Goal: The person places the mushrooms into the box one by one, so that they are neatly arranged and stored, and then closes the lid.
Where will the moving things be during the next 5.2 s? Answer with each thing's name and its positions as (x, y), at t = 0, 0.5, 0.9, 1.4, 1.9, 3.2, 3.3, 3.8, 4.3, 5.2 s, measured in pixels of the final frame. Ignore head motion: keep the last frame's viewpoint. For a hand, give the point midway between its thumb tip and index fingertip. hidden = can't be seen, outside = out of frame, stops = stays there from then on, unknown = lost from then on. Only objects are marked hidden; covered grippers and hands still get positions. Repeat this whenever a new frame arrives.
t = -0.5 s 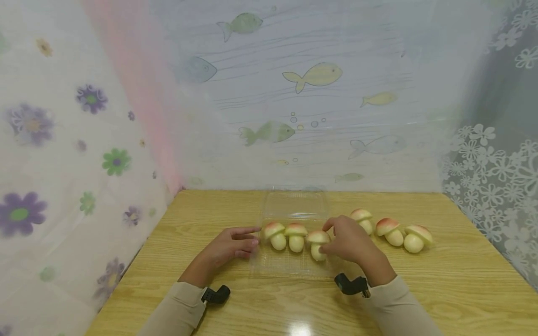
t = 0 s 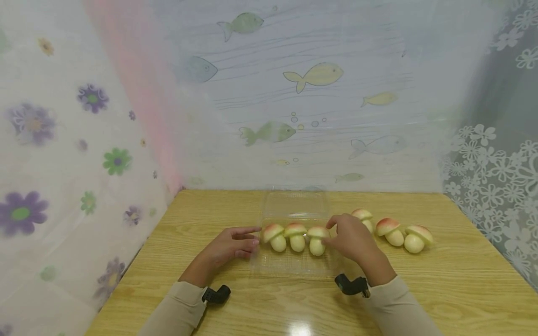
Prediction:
toy mushroom with a pale reddish cap: (317, 240) (325, 248) stops
toy mushroom with a reddish cap: (363, 220) (363, 220) (363, 220) (363, 220) (363, 220) (363, 227) (363, 227) (360, 224) (354, 219) (338, 218)
left hand: (257, 235) (257, 236) (259, 244) stops
right hand: (322, 236) (325, 232) (344, 228) (365, 218) (371, 221) (362, 225) (362, 226) (360, 221) (354, 216) (340, 218)

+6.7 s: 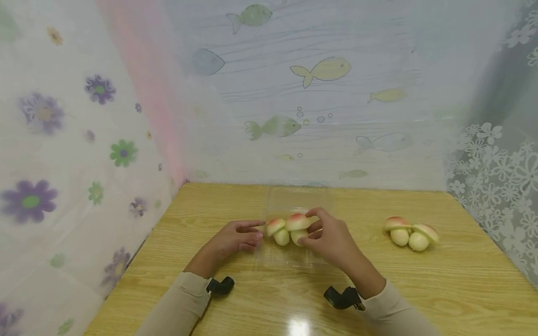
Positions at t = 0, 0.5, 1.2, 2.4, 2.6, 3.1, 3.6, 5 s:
toy mushroom with a reddish cap: (298, 228) (288, 237) (283, 244) (277, 251) stops
right hand: (298, 229) (289, 238) (283, 246) (282, 249) (283, 249) (283, 249) (284, 247) (382, 206)

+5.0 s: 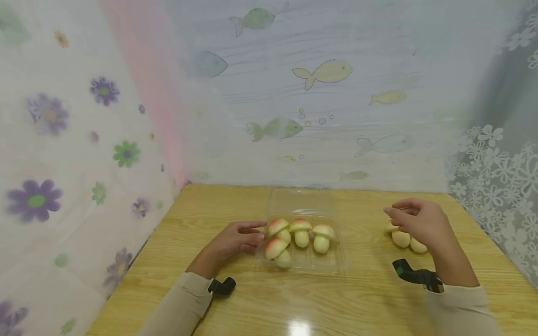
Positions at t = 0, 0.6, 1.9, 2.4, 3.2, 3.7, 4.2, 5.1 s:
toy mushroom with a reddish cap: (419, 244) (419, 244) (419, 244) (422, 235) (422, 234) (420, 233) (421, 232) (424, 224)
right hand: (384, 207) (416, 214) (425, 226) (429, 229) (430, 231) (427, 229) (428, 230) (432, 221)

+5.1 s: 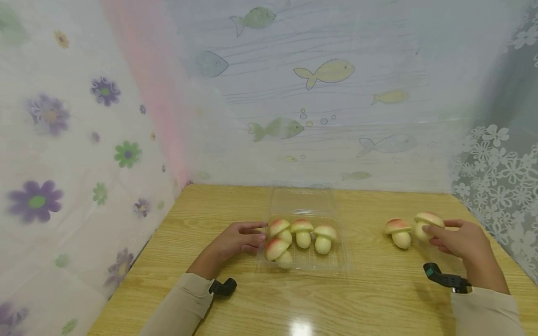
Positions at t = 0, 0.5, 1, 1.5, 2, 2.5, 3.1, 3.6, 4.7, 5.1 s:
toy mushroom with a reddish cap: (427, 226) (425, 218) (419, 211) (405, 205) (382, 201) (352, 210) (327, 223) (317, 234) (303, 249) (301, 250)
right hand: (435, 222) (432, 215) (426, 208) (408, 202) (384, 199) (352, 206) (327, 218) (315, 229) (301, 247) (301, 249)

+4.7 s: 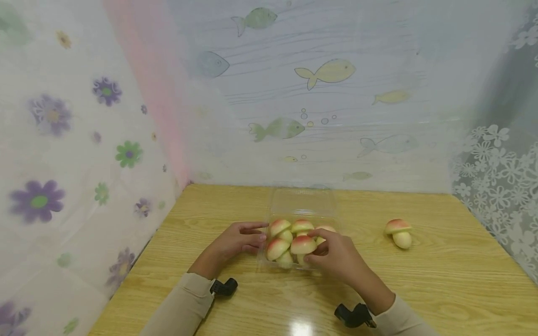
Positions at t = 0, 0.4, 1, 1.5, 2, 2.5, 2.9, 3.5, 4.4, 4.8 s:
right hand: (302, 247) (302, 248) (305, 250) (306, 250) (311, 248) (317, 242) (324, 236) (334, 229) (364, 219) (378, 216)

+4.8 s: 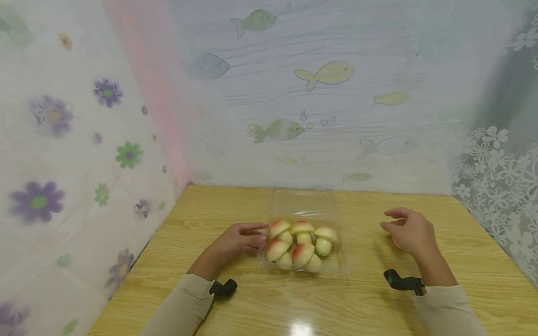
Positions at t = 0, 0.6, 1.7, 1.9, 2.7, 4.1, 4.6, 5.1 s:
toy mushroom with a red cap: (398, 239) (398, 234) (397, 232) (394, 231) (384, 219) (356, 222) (345, 226) (335, 235)
right hand: (378, 217) (390, 219) (391, 218) (389, 217) (377, 209) (349, 212) (339, 219) (330, 229)

